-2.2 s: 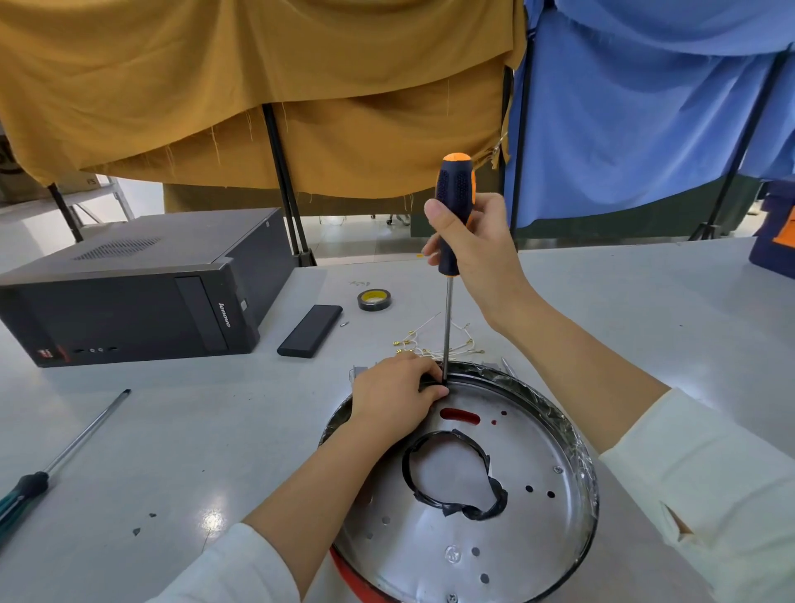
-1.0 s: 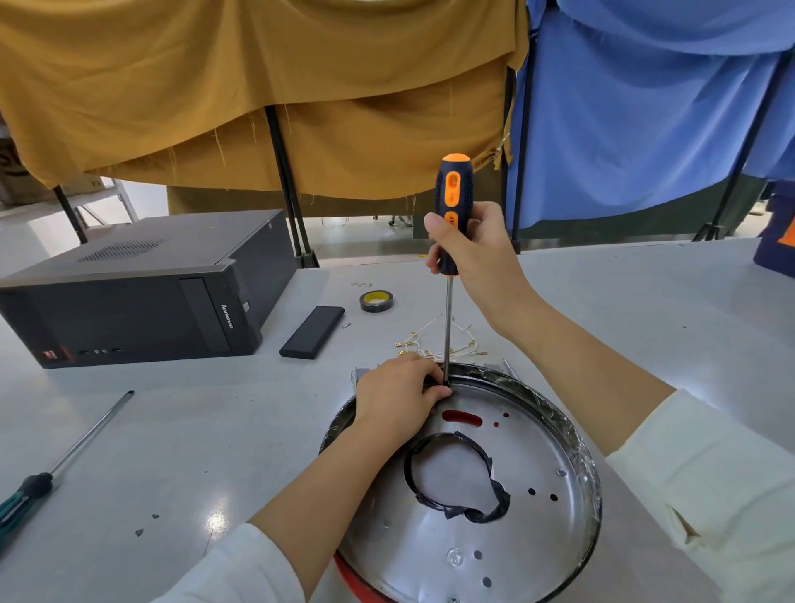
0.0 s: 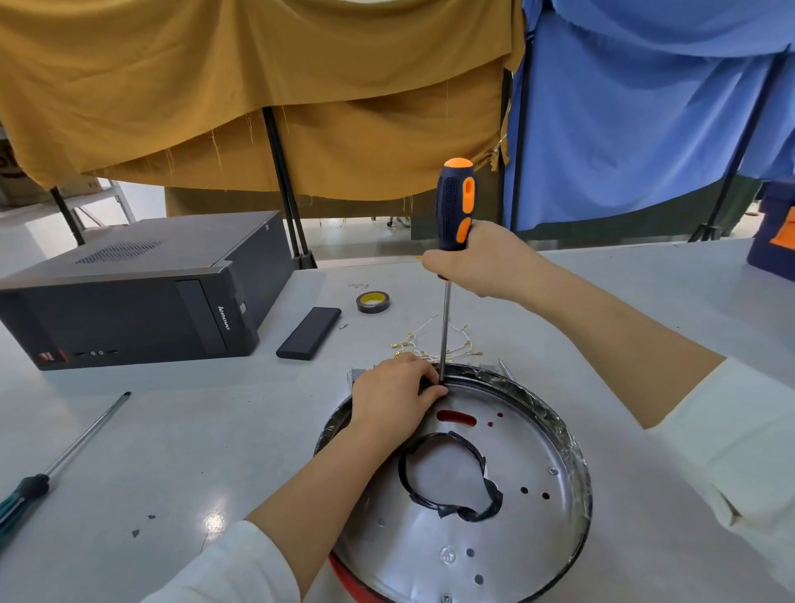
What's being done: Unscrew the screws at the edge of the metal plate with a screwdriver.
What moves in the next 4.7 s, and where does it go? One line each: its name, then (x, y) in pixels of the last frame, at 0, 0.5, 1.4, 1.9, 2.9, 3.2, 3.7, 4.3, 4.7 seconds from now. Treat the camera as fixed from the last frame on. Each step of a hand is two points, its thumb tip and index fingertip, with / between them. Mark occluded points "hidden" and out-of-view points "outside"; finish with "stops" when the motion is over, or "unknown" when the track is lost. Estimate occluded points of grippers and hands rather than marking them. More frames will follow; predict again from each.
navy and orange screwdriver: (451, 245) (472, 236) (453, 341) (454, 370) (509, 355) (528, 371) (502, 368) (490, 365) (501, 280)
left hand: (446, 377)/(438, 377) (442, 373)/(435, 374) (379, 315)/(376, 317) (363, 340)/(369, 343) (420, 384)/(424, 364) (353, 402)/(363, 374) (413, 389)/(409, 341) (355, 408)/(362, 385) (435, 428)/(404, 377)
right hand: (424, 258)/(449, 265) (448, 245)/(473, 263) (444, 366)/(436, 336) (452, 380)/(439, 361) (504, 375)/(491, 351) (523, 395)/(512, 367) (504, 392)/(486, 368) (483, 387)/(471, 362) (460, 286)/(473, 285)

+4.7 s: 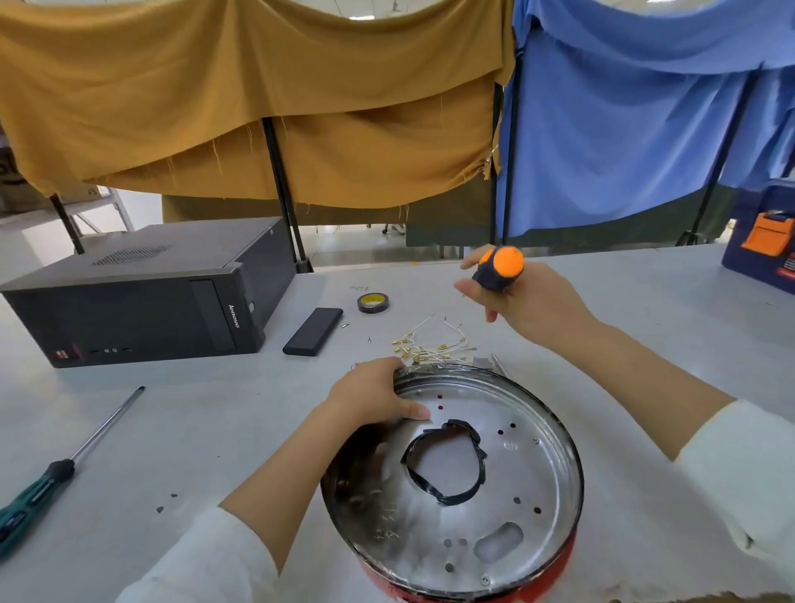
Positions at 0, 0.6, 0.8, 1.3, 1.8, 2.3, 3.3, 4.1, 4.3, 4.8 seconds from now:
navy and orange screwdriver: (492, 276) (466, 257) (462, 265) (457, 264) (418, 253) (428, 247) (422, 253) (424, 246) (425, 255) (425, 257)
left hand: (434, 413)/(405, 369) (440, 401)/(415, 352) stops
right hand: (457, 281)/(467, 282) (439, 259)/(462, 287) (436, 267)/(458, 293) (433, 267)/(452, 288) (399, 269)/(420, 273) (392, 238)/(409, 237) (385, 246)/(405, 255) (392, 227)/(410, 231) (382, 233)/(409, 239) (396, 217)/(408, 228)

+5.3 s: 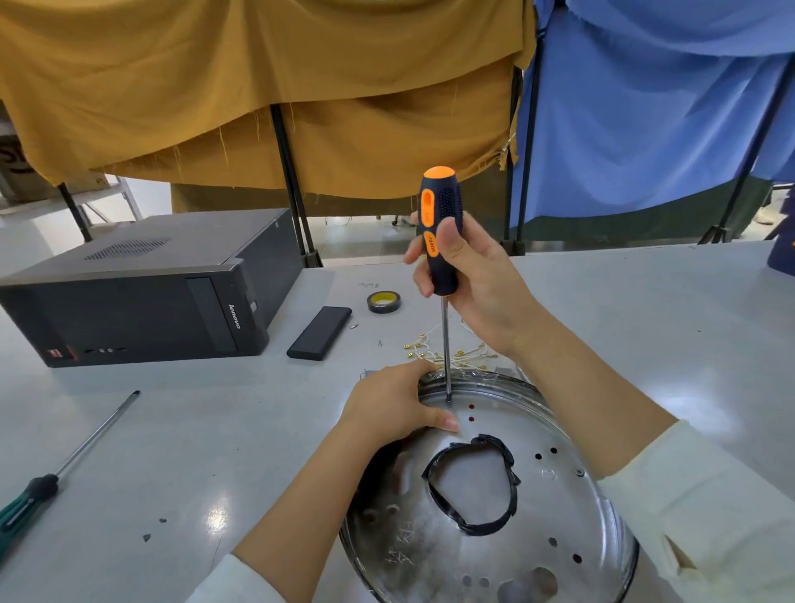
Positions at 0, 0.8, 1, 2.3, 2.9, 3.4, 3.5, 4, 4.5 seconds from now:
navy and orange screwdriver: (442, 260) (453, 256) (461, 256) (453, 254) (456, 249) (448, 253) stops
right hand: (437, 219)/(416, 221) (474, 215)/(423, 230) (435, 227)/(450, 233) (453, 226)/(425, 231) (438, 225)/(444, 229) (453, 216)/(434, 222) (437, 224)/(435, 225) (453, 219)/(433, 225) (459, 221)/(435, 224)

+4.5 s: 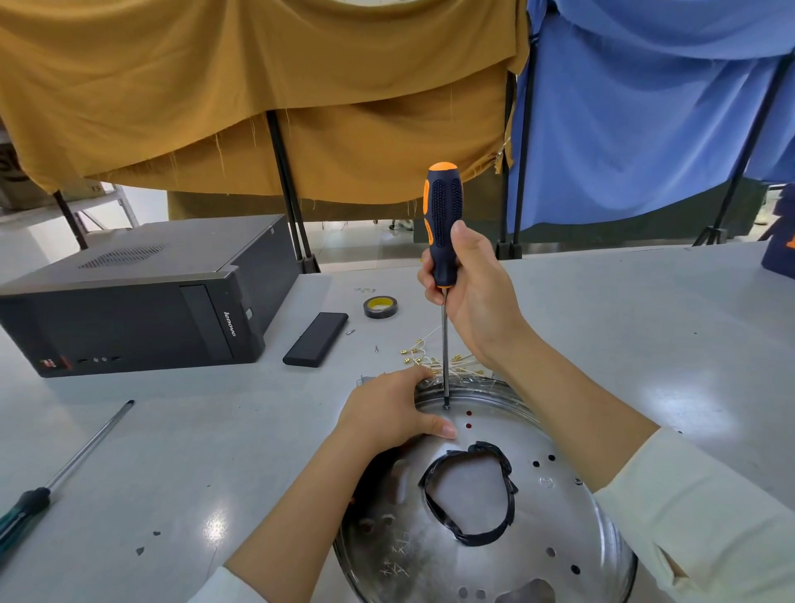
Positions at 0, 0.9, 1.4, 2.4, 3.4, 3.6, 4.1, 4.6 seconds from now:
navy and orange screwdriver: (443, 257) (442, 255) (440, 256) (441, 253) (463, 242) (521, 234) (558, 264) (479, 384)
small metal screw: (446, 405) (447, 406) (447, 407) (447, 407) (448, 403) (436, 389) hidden hidden
left hand: (458, 424)/(431, 367) (459, 425)/(432, 367) (460, 426)/(432, 367) (459, 430)/(434, 381) (451, 403)/(446, 394) (447, 397)/(441, 398) (433, 371)/(433, 372) (359, 346)/(359, 337)
right hand: (453, 226)/(428, 229) (433, 244)/(429, 247) (443, 237)/(416, 247) (422, 245)/(430, 242) (465, 219)/(437, 222) (468, 213)/(488, 249) (508, 270)/(503, 273) (476, 398)/(463, 380)

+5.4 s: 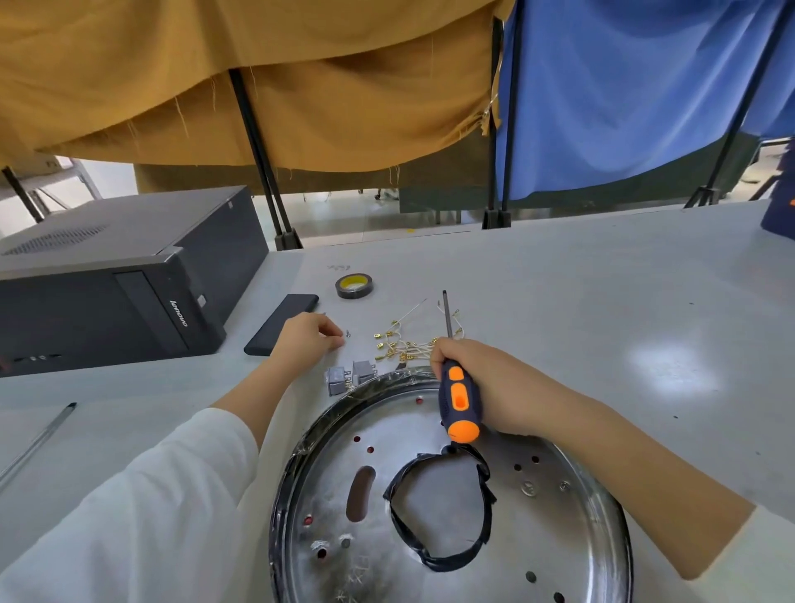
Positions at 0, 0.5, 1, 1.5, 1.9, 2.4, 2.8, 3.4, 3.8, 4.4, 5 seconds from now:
navy and orange screwdriver: (457, 387) (499, 332) (535, 397) (485, 391) (496, 261) (483, 249) (478, 260) (454, 266) (394, 262) (400, 239) (413, 237)
round metal plate with red base: (447, 518) (446, 524) (432, 547) (444, 534) (446, 513) (456, 514) (456, 514) (456, 514) (456, 514) (460, 518) (462, 525)
left hand: (342, 338)/(340, 336) (439, 361)/(437, 349) (345, 412)/(354, 382) (425, 429)/(411, 355) (421, 424)/(379, 389) (434, 427)/(406, 363) (436, 425)/(403, 362) (434, 424)/(405, 364) (435, 426)/(407, 367) (435, 426)/(403, 363) (436, 423)/(402, 360)
right hand: (458, 397)/(441, 383) (484, 360)/(474, 331) (532, 417)/(516, 392) (483, 408)/(464, 388) (433, 268)/(468, 296) (440, 259)/(473, 311) (435, 267)/(468, 317) (417, 274)/(455, 317) (363, 272)/(409, 298) (373, 268)/(402, 281) (349, 210)/(388, 226)

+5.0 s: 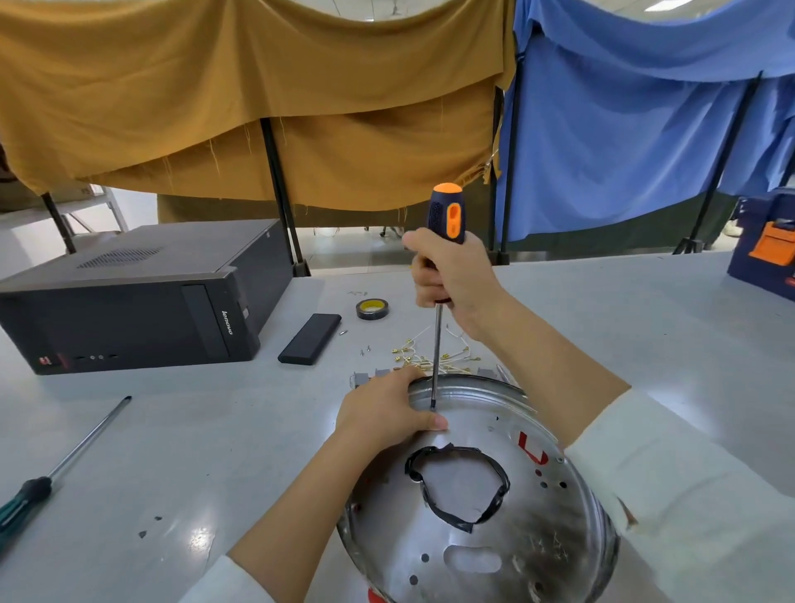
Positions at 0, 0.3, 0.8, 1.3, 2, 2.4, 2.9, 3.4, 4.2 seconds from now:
navy and orange screwdriver: (443, 261) (434, 257) (419, 271) (435, 271) (432, 265) (415, 270) (409, 269) (409, 267) (429, 266)
right hand: (398, 241)/(426, 253) (401, 232)/(425, 235) (375, 250)/(397, 254) (389, 245)/(417, 250) (396, 229)/(420, 235) (372, 233)/(397, 242) (362, 232)/(393, 240) (367, 243)/(401, 225) (434, 216)/(412, 227)

